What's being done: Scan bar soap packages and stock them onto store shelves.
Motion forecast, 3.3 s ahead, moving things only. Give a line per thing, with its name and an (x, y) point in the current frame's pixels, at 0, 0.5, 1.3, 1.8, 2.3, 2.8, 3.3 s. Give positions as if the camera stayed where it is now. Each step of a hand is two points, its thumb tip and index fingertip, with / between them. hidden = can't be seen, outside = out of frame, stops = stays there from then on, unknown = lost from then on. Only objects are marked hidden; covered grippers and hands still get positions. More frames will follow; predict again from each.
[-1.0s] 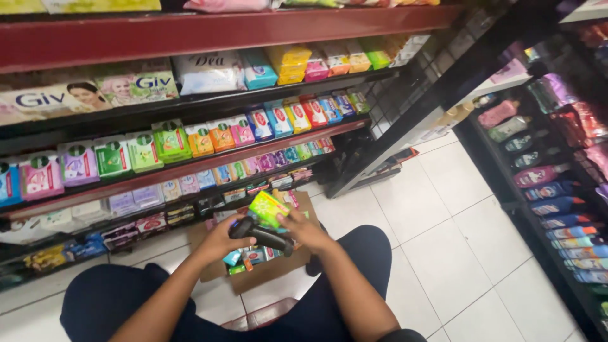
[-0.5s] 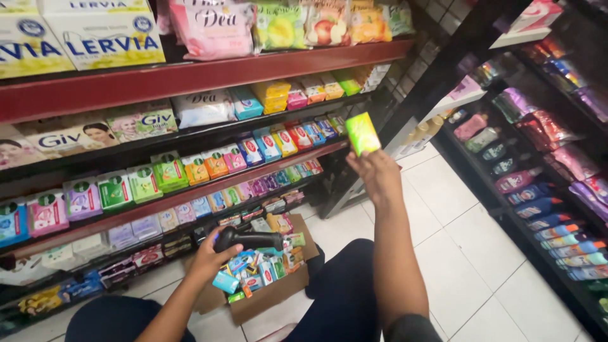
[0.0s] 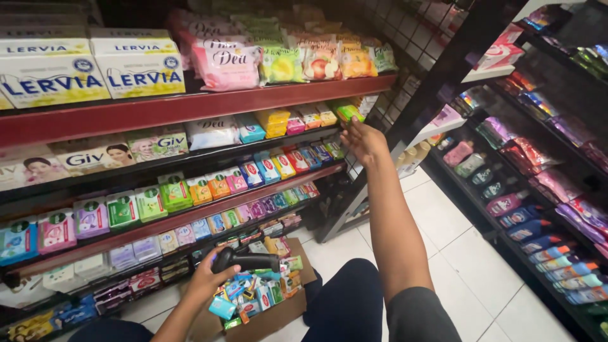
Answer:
right hand: (354, 118)/(348, 121) (356, 119)/(359, 115) (343, 136)/(342, 109) (347, 140)/(351, 116) (328, 178)/(325, 153) (323, 175)/(319, 153) (332, 171)/(333, 148)

